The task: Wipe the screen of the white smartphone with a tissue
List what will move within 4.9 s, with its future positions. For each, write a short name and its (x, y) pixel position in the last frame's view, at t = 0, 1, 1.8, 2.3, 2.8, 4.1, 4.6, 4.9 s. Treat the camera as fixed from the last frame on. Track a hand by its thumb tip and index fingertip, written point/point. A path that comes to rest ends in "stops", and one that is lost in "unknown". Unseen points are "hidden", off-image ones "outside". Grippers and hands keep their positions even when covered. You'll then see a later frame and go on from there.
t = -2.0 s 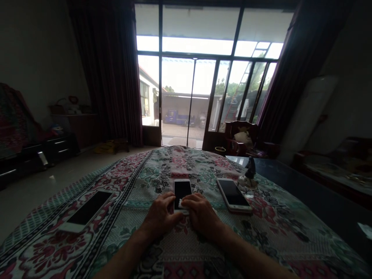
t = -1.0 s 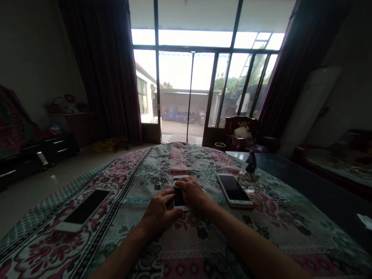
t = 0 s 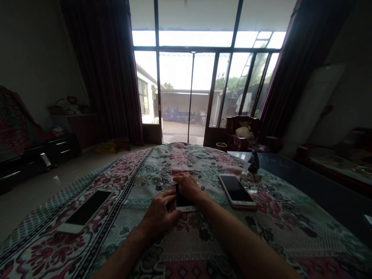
white smartphone: (184, 198) (185, 193) (185, 190) (185, 194) (185, 190) (183, 193) (184, 188) (183, 195)
white tissue: (174, 181) (178, 179) (183, 200) (180, 180) (181, 199) (179, 189) (179, 201) (178, 186)
right hand: (179, 183)/(171, 182) (185, 182)/(177, 183) (195, 212)/(183, 202) (185, 184)/(179, 181) (192, 211)/(182, 200) (185, 193)/(179, 190) (187, 206)/(178, 199) (182, 187)/(176, 187)

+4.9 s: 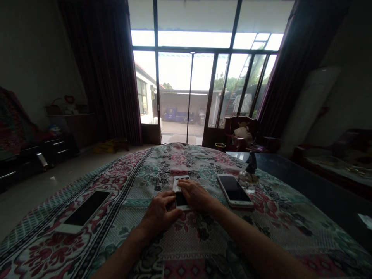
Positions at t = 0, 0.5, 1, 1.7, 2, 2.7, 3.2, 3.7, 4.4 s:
white smartphone: (181, 195) (183, 193) (183, 194) (187, 199) (186, 198) (186, 197) (186, 203) (186, 209) (187, 199)
white tissue: (177, 186) (176, 178) (177, 188) (178, 211) (176, 214) (177, 208) (180, 183) (181, 190) (181, 210)
left hand: (180, 209)/(182, 200) (178, 207)/(180, 197) (177, 210)/(180, 201) (176, 223)/(181, 213) (176, 223)/(181, 213) (173, 223)/(178, 210) (175, 223)/(180, 208) (176, 225)/(179, 211) (175, 227)/(177, 208)
right hand: (181, 187)/(174, 187) (181, 179)/(176, 179) (182, 192)/(176, 189) (185, 221)/(176, 208) (185, 224)/(176, 212) (184, 211)/(174, 210) (185, 186)/(179, 183) (187, 194)/(179, 190) (191, 218)/(179, 209)

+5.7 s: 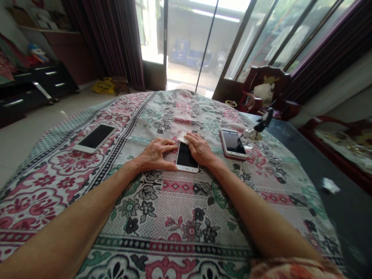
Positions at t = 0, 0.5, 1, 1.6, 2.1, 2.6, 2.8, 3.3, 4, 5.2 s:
white smartphone: (187, 156) (188, 151) (187, 155) (188, 154) (189, 149) (187, 156) (187, 155) (188, 152) (188, 153) (184, 148)
white tissue: (183, 138) (180, 165) (185, 138) (187, 135) (183, 156) (184, 141) (185, 135) (183, 150) (189, 133) (192, 137)
right hand: (189, 143)/(181, 137) (189, 172)/(179, 162) (192, 143)/(185, 138) (193, 141)/(186, 136) (192, 165)/(183, 154) (190, 148)/(183, 141) (190, 140)/(184, 135) (190, 158)/(182, 149) (195, 139)/(189, 133) (199, 140)/(193, 138)

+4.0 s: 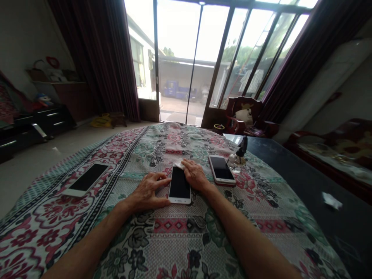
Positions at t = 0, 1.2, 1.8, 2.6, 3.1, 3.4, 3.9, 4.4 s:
white tissue: (179, 163) (183, 167) (174, 183) (161, 184) (160, 174) (162, 184) (162, 173) (163, 179)
left hand: (167, 201)/(172, 181) (162, 189)/(165, 171) (161, 188)/(164, 170) (162, 187)/(163, 170) (161, 188)/(161, 167) (162, 187)/(164, 171) (161, 188)/(163, 167) (161, 188)/(164, 170)
right hand: (185, 169)/(179, 163) (189, 170)/(183, 167) (181, 191)/(172, 187) (169, 196)/(160, 186) (166, 182)/(159, 177) (170, 194)/(161, 188) (169, 181)/(163, 175) (173, 188)/(164, 183)

